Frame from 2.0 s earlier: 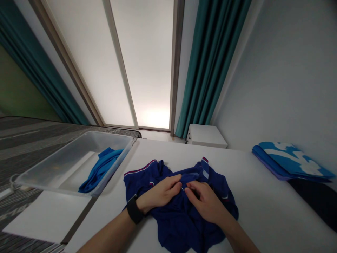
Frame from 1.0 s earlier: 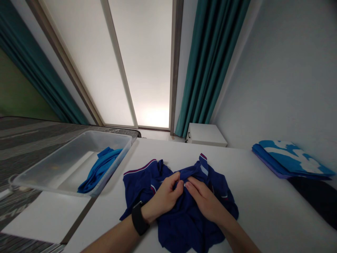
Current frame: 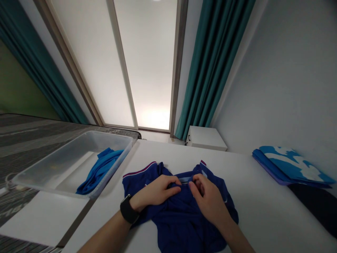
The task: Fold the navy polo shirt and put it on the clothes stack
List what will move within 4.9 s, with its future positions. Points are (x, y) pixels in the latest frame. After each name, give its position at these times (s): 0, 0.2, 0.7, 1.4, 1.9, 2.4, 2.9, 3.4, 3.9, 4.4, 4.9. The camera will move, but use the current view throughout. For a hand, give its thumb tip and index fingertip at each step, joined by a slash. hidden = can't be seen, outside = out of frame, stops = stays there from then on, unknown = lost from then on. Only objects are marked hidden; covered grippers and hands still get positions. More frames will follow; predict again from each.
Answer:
left hand: (181, 189)/(182, 191) (181, 191)/(182, 190) (183, 187)/(180, 188) (186, 194)/(186, 194) (183, 184)/(181, 186) (184, 192)/(184, 189) (183, 187)/(185, 185) (184, 189)/(187, 186) (184, 185)/(185, 184) (186, 186)/(185, 185) (186, 187)/(184, 187)
right hand: (190, 183)/(193, 188) (189, 183)/(190, 187) (192, 184)/(190, 184) (194, 189)/(194, 191) (188, 188)/(191, 193) (190, 187)/(192, 191) (189, 186)/(188, 187) (191, 185)/(190, 189) (189, 185)/(189, 190) (189, 185)/(187, 186) (189, 189)/(188, 189)

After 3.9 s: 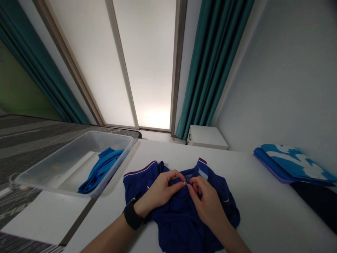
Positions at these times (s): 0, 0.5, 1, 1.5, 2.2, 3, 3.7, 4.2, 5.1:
left hand: (185, 184)/(186, 182) (187, 185)/(186, 183) (187, 185)/(185, 185) (186, 186)/(186, 188) (186, 186)/(185, 183) (182, 183)/(180, 183) (182, 183)/(177, 182) (182, 182)/(175, 179) (185, 184)/(179, 178)
right hand: (190, 184)/(190, 188) (190, 183)/(188, 184) (190, 187)/(189, 188) (191, 184)/(192, 189) (192, 188)/(190, 189) (191, 185)/(188, 187) (187, 187)/(184, 189) (187, 186)/(180, 184) (186, 182)/(187, 196)

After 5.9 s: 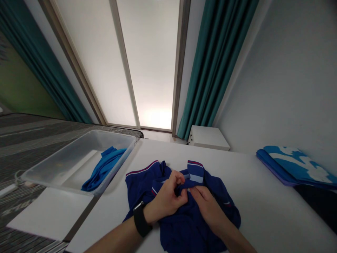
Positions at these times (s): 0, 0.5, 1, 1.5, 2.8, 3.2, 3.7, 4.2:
left hand: (182, 190)/(183, 183) (186, 186)/(187, 179) (171, 181)/(174, 185) (185, 179)/(181, 190) (191, 184)/(192, 184) (192, 187)/(193, 188) (185, 185)/(187, 181) (190, 182)/(185, 184)
right hand: (188, 184)/(185, 188) (188, 185)/(185, 193) (195, 184)/(197, 192) (190, 183)/(193, 180) (194, 189)/(187, 180) (191, 181)/(195, 192) (197, 176)/(198, 174) (193, 180)/(190, 177)

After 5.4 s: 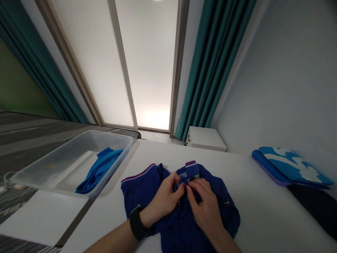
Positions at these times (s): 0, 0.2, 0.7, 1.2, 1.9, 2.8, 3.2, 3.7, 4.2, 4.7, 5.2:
navy polo shirt: (182, 209) (183, 210) (183, 211) (182, 210) (182, 212) (183, 211) (182, 212) (182, 211) (184, 212) (187, 216) (181, 219)
left hand: (186, 184)/(180, 187) (190, 184)/(182, 187) (190, 185)/(183, 187) (191, 184)/(187, 185) (188, 180)/(185, 189) (184, 182)/(180, 189) (185, 184)/(185, 188) (187, 185)/(188, 189) (187, 195)/(186, 197) (187, 219)/(186, 206) (153, 187)/(150, 201)
right hand: (190, 187)/(185, 188) (194, 185)/(190, 190) (191, 184)/(190, 187) (190, 185)/(185, 185) (190, 185)/(189, 190) (189, 184)/(188, 187) (189, 182)/(189, 185) (188, 184)/(190, 188) (203, 182)/(197, 174) (201, 191)/(190, 193) (218, 206)/(217, 219)

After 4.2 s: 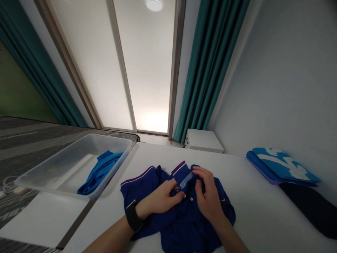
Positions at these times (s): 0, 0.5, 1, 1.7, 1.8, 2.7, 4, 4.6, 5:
navy polo shirt: (181, 209) (183, 212) (178, 216) (181, 223) (181, 222) (179, 223) (178, 213) (179, 216) (177, 207)
left hand: (183, 193)/(182, 196) (182, 215)/(182, 204) (152, 186)/(149, 200) (157, 184)/(160, 181) (155, 182)/(160, 178) (148, 177)/(152, 173) (153, 161)/(152, 151) (165, 174)/(168, 167) (168, 149)/(173, 156)
right hand: (198, 181)/(192, 174) (196, 189)/(186, 191) (212, 203)/(210, 214) (213, 203)/(208, 205) (216, 197)/(209, 194) (207, 206)/(203, 197) (199, 180)/(191, 174) (189, 169)/(182, 160) (181, 207)/(178, 191)

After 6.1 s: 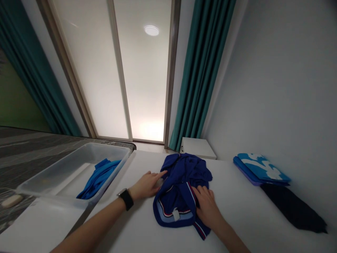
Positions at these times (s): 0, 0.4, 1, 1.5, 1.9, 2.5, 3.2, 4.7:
navy polo shirt: (183, 189) (187, 175) (180, 141) (175, 175) (175, 158) (182, 151) (175, 173) (175, 176)
left hand: (161, 185)/(167, 174) (164, 160)/(165, 165) (145, 132)/(144, 131) (154, 174)/(152, 179) (164, 157)/(163, 158) (144, 143)/(142, 143) (156, 184)/(157, 178) (161, 191)/(155, 197)
right hand: (199, 201)/(189, 187) (199, 170)/(195, 171) (206, 149)/(202, 146) (198, 210)/(191, 194) (189, 170)/(186, 163) (200, 156)/(197, 150) (205, 194)/(199, 184) (198, 203)/(195, 190)

